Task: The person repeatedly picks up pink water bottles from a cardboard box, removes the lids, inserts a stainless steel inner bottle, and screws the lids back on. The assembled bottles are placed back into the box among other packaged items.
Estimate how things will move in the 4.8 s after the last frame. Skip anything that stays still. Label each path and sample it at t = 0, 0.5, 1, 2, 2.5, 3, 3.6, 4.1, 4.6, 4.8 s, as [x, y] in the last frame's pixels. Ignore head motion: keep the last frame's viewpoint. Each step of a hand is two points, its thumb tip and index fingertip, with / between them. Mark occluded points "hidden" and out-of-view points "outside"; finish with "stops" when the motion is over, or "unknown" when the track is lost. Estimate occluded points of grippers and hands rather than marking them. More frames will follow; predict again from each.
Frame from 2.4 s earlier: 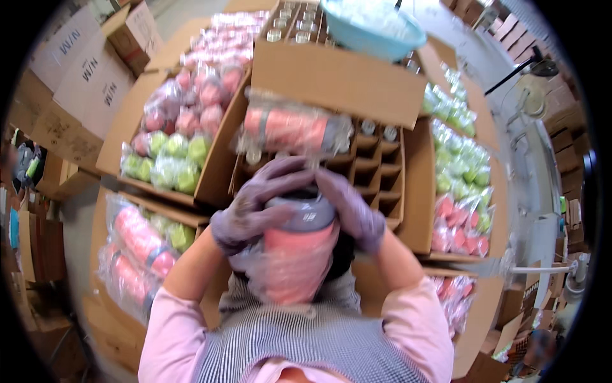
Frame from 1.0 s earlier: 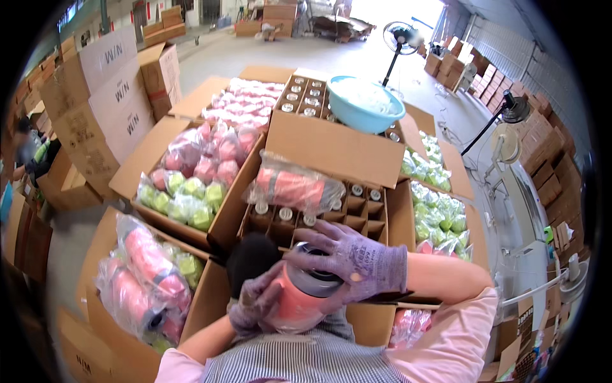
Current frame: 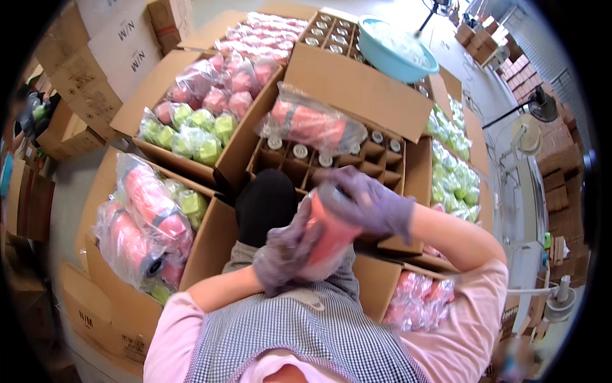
pink bottle with gray cap in plastic bag: [325, 233] [317, 231] [321, 230] [322, 230] [316, 239] [284, 233] [292, 235] [167, 75] [205, 94] [201, 98]
left hand: [314, 232]/[313, 204] [305, 223]/[307, 197] [293, 220]/[300, 198] [306, 229]/[303, 198] [291, 225]/[295, 203] [265, 120]/[265, 97] [258, 227]/[272, 207] [159, 84]/[151, 82] [218, 115]/[213, 103] [209, 117]/[210, 111]
right hand: [342, 215]/[320, 191] [333, 231]/[308, 186] [331, 213]/[313, 197] [354, 201]/[348, 191] [346, 222]/[332, 202] [301, 250]/[301, 189] [345, 269]/[348, 250] [222, 118]/[222, 112] [198, 98]/[199, 92] [200, 103]/[200, 98]

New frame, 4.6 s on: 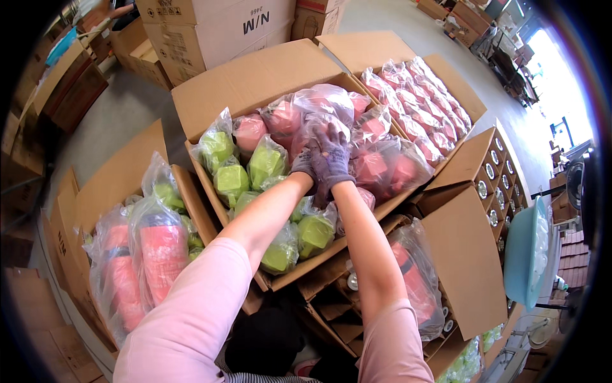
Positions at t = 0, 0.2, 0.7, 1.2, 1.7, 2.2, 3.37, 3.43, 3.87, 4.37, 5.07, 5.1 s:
pink bottle with gray cap in plastic bag: [318, 136] [308, 138] [309, 142] [309, 143] [313, 143] [313, 144] [306, 143] [307, 143] [311, 144] [304, 144] [299, 143] [299, 143]
pink flower-print bottle in plastic bag: [249, 132] [249, 132] [247, 128] [260, 130] [274, 128] [276, 129] [243, 139] [241, 140] [234, 132] [232, 138] [357, 379] outside
gray round screw lid: hidden hidden hidden hidden hidden hidden hidden hidden hidden hidden [464, 346] [456, 362]
left hand: [315, 172]/[319, 149] [305, 178]/[310, 166] [247, 151]/[244, 147] [241, 150]/[240, 142] [279, 129]/[275, 109] [262, 115]/[262, 108] [260, 127]/[263, 116] [257, 131]/[258, 122] [256, 121]/[253, 116] [235, 116]/[230, 110] [311, 361]/[329, 348] [315, 375]/[333, 359]
right hand: [305, 143]/[312, 131] [304, 147]/[308, 136] [299, 164]/[302, 147] [300, 163]/[302, 148] [302, 164]/[304, 149] [299, 164]/[302, 150] [299, 164]/[303, 150] [298, 164]/[302, 150] [300, 164]/[304, 151] [286, 162]/[290, 148] outside/[462, 340] outside/[455, 355]

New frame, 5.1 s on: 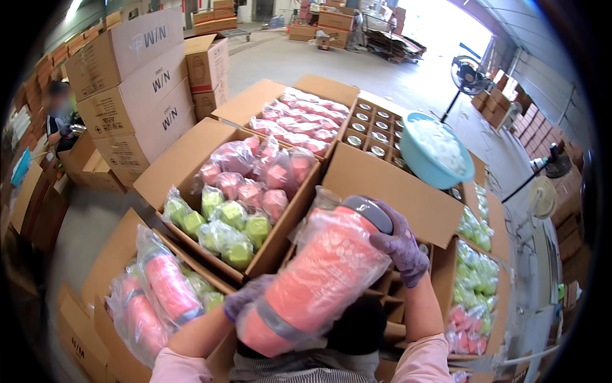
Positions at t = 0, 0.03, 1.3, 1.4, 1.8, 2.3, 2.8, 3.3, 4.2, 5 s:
pink flower-print bottle in plastic bag: [314, 278] [324, 291] [358, 349] [358, 349] [355, 350] [350, 337] [359, 353] [355, 344] stops
gray round screw lid: [368, 213] [375, 227] [385, 319] [386, 319] [383, 311] [375, 295] [384, 318] [363, 276] [361, 284] [326, 279]
shiny silver inner bottle: hidden hidden hidden hidden hidden hidden hidden [390, 285] [363, 279] [386, 241]
left hand: [277, 281]/[290, 275] [288, 294]/[299, 283] [378, 339]/[377, 301] [382, 359]/[388, 314] [380, 337]/[388, 297] [374, 305]/[375, 278] [369, 336]/[355, 284] [352, 270]/[362, 265] [333, 282]/[338, 259] [327, 244]/[337, 259]
right hand: [364, 242]/[357, 207] [369, 257]/[363, 219] [399, 308]/[390, 281] [400, 298]/[389, 274] [388, 291]/[393, 262] [417, 260]/[397, 244] [416, 319]/[399, 278] [421, 266]/[417, 253] [360, 274]/[360, 267] [403, 256]/[411, 246]

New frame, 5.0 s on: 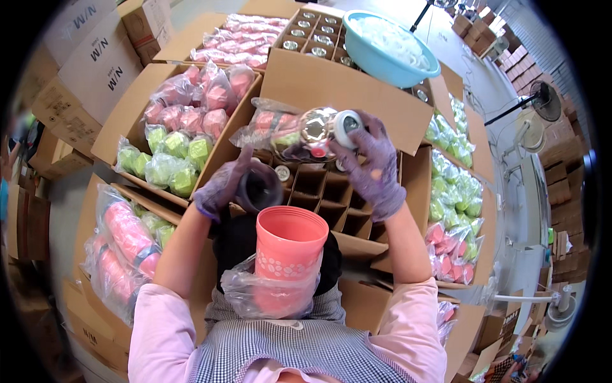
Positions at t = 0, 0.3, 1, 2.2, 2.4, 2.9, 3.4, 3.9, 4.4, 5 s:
pink flower-print bottle in plastic bag: [288, 260] [288, 260] [288, 260] [290, 273] [294, 281] [292, 276] [286, 274] [286, 274] [285, 311] [290, 323]
gray round screw lid: [256, 188] hidden hidden [301, 222] [314, 230] [301, 223] [292, 220] [292, 220] [309, 294] [324, 311]
shiny silver inner bottle: [314, 134] [271, 141] [301, 183] hidden hidden hidden hidden hidden hidden hidden
left hand: [247, 147]/[269, 164] [228, 123]/[279, 118] [266, 160]/[297, 155] [299, 242]/[311, 209] [315, 247]/[321, 214] [295, 237]/[306, 209] [252, 200]/[259, 177] [233, 197]/[226, 174] [272, 263]/[289, 248] [293, 332]/[296, 277]
right hand: [334, 149]/[342, 136] [280, 186]/[283, 152] [356, 143]/[339, 123] [331, 178]/[300, 185] [304, 213]/[283, 195] [305, 204]/[290, 180] [357, 178]/[325, 188] [364, 200]/[331, 202] [312, 331]/[283, 272] [321, 324]/[292, 284]

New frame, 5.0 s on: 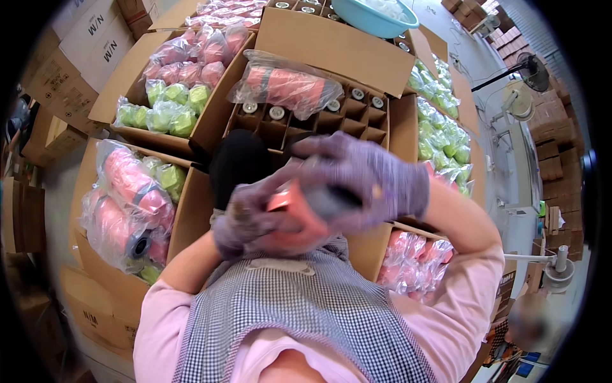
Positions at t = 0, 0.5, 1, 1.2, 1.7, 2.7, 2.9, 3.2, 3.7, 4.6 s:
pink flower-print bottle in plastic bag: [296, 218] [291, 204] [302, 188] [294, 201] [282, 211] [253, 195] [265, 187] [257, 193] [130, 90] [138, 91]
gray round screw lid: [330, 196] [321, 177] [314, 148] [314, 166] [296, 182] [271, 144] [287, 145] [281, 177] [177, 83] hidden
left hand: [300, 222]/[299, 166] [293, 213]/[295, 151] [304, 209]/[291, 157] [296, 209]/[293, 161] [258, 185]/[277, 169] [245, 99]/[238, 70] [218, 157]/[202, 154] [252, 199]/[279, 219] [114, 106]/[112, 102] [156, 83]/[151, 80]
right hand: [328, 206]/[297, 156] [331, 202]/[296, 154] [302, 172]/[290, 129] [309, 186]/[281, 149] [318, 189]/[291, 179] [272, 197]/[258, 129] [293, 178]/[288, 146] [294, 215]/[270, 203] [217, 118]/[214, 111] [194, 109]/[196, 95]

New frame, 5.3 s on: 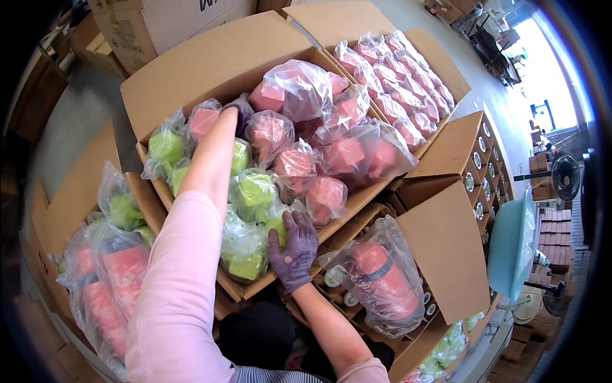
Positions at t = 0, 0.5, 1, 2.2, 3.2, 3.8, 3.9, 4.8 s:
pink bottle with gray cap in plastic bag: [267, 97] [242, 91] [219, 99] [216, 95] outside outside outside outside
left hand: [258, 120]/[251, 95] [252, 104]/[256, 101] [256, 106]/[259, 98] [254, 73]/[248, 73] outside outside outside outside
right hand: [274, 231]/[288, 212] [267, 233]/[280, 213] [267, 233]/[280, 213] [261, 230]/[274, 210] outside outside outside outside

